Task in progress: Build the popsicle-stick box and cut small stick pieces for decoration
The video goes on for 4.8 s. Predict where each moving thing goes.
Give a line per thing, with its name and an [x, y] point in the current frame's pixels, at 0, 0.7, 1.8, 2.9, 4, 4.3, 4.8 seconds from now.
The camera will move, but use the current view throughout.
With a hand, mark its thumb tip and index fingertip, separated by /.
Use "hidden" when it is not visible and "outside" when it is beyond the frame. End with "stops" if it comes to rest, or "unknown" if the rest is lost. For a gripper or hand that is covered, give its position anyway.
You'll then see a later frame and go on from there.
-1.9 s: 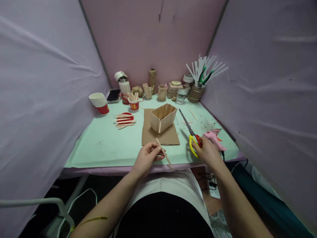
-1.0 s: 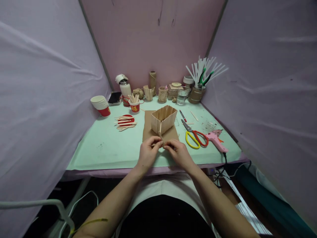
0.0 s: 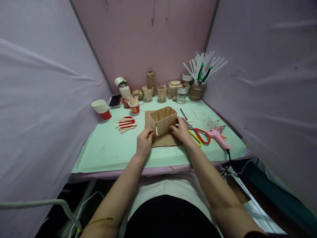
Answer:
left hand: [153, 133]/[155, 134] [153, 132]/[156, 133] [155, 133]/[158, 133] [154, 132]/[157, 124] stops
right hand: [171, 125]/[172, 117] [170, 126]/[171, 120] [157, 122]/[156, 124] [157, 123]/[158, 125] [163, 127]/[154, 123] [164, 128]/[154, 122] [166, 129]/[156, 122]

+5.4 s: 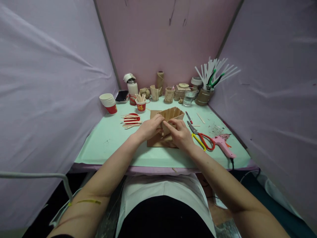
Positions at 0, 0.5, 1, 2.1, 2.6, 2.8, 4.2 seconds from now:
left hand: [160, 128]/[165, 122] [163, 131]/[165, 121] [163, 131]/[165, 121] [162, 131]/[165, 121] [162, 131]/[165, 122] [161, 130]/[165, 121] [162, 137]/[163, 137]
right hand: [172, 128]/[163, 122] [169, 128]/[164, 125] [166, 124]/[166, 126] [166, 123]/[165, 127] [165, 122]/[165, 125] [167, 123]/[163, 125] [169, 127]/[165, 127]

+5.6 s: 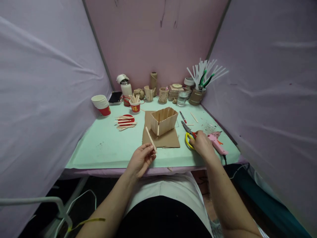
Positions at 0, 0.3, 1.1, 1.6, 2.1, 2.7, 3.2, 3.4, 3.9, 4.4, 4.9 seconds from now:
scissors with red and yellow handles: [190, 133] [191, 146] [184, 132] stops
wooden popsicle stick: [151, 139] [153, 142] [140, 134] [137, 130] [138, 132] [138, 133] [132, 137] [152, 151] [161, 156] [142, 144] [141, 140]
pink utility knife: hidden hidden hidden hidden [166, 86] [168, 78] [162, 129] [167, 147] [170, 141] [166, 141] [160, 146]
left hand: [155, 146]/[153, 146] [157, 147]/[155, 148] [145, 139]/[143, 139] [142, 134]/[140, 135] [144, 136]/[143, 139] [142, 136]/[142, 139] [138, 144]/[139, 142] [155, 157]/[153, 160] [165, 163]/[165, 164] [148, 148]/[149, 146] [146, 145]/[145, 147]
right hand: [193, 138]/[196, 135] [189, 152]/[192, 148] [187, 138]/[190, 136] [183, 113]/[185, 113] [165, 86]/[167, 84] [173, 70]/[174, 70] [178, 127]/[179, 125] [176, 136]/[175, 134] [164, 149]/[160, 150] [170, 148]/[167, 157] [164, 152]/[162, 161]

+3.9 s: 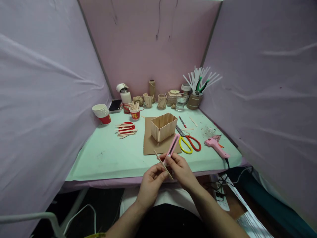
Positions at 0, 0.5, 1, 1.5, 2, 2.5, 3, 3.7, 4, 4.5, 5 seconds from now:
wooden popsicle stick: [163, 164] [143, 152] [143, 148] [147, 152] [153, 157] [156, 158] [160, 164] [157, 156] [159, 156] stops
pink utility knife: [172, 147] [167, 147] [162, 153] [167, 167] [169, 176] [173, 177] [184, 167] [175, 167] [169, 175] [169, 177] [172, 177]
left hand: [168, 171]/[168, 172] [150, 156]/[151, 154] [148, 152]/[147, 155] [151, 157]/[149, 159] [155, 166]/[155, 170] [160, 168]/[158, 171] [165, 177]/[163, 179] [162, 165]/[158, 168] [162, 165]/[159, 167] [164, 168]/[161, 172] [164, 169]/[162, 172]
right hand: [166, 156]/[162, 158] [171, 155]/[169, 164] [166, 159]/[165, 168] [173, 167]/[175, 175] [176, 175]/[176, 179] [180, 178]/[182, 181] [188, 169]/[186, 172] [176, 172]/[173, 172] [170, 175]/[176, 184] [172, 177]/[179, 186] [174, 177]/[182, 187]

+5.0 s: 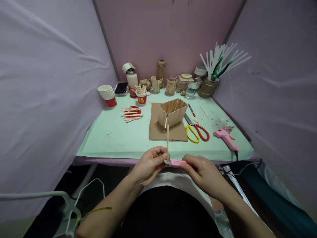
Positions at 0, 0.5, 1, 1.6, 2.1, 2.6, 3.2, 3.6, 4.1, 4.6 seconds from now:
wooden popsicle stick: [167, 142] [170, 145] [174, 161] [179, 156] [169, 142] [174, 145] [174, 147] [175, 146] [177, 147] [178, 150]
pink utility knife: [177, 163] [177, 164] [199, 139] [190, 144] [174, 158] [190, 145] [178, 159] [194, 148] [187, 147] [188, 147]
left hand: [171, 154]/[168, 157] [173, 159]/[169, 161] [175, 168]/[171, 170] [181, 161]/[177, 169] [167, 149]/[165, 159] [169, 154]/[166, 166] [170, 154]/[169, 164] [170, 155]/[168, 167] [173, 153]/[169, 165] [174, 156]/[171, 168]
right hand: [180, 162]/[187, 172] [181, 164]/[188, 173] [197, 145]/[200, 156] [179, 143]/[184, 151] [178, 159]/[185, 170] [194, 146]/[196, 157] [178, 160]/[188, 170] [196, 148]/[203, 159] [187, 147]/[192, 155] [188, 148]/[194, 157]

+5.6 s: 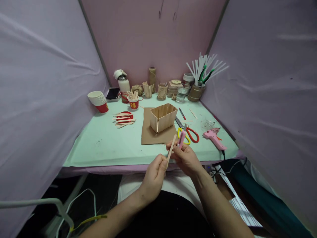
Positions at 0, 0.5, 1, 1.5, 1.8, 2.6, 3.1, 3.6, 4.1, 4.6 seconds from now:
wooden popsicle stick: [170, 151] [166, 148] [151, 142] [154, 142] [152, 143] [147, 145] stops
pink utility knife: [182, 139] [179, 139] [176, 147] [174, 149] [172, 149] [155, 151] stops
left hand: [166, 159]/[166, 170] [168, 156]/[166, 163] [161, 149]/[159, 154] [162, 150]/[159, 153] [158, 148]/[157, 150] [148, 148]/[151, 148] stops
right hand: [171, 146]/[169, 148] [172, 143]/[166, 145] [166, 151]/[165, 155] [163, 153]/[164, 157] [164, 153]/[164, 155] [161, 162]/[156, 149] [161, 161]/[156, 149] [163, 164]/[156, 151] stops

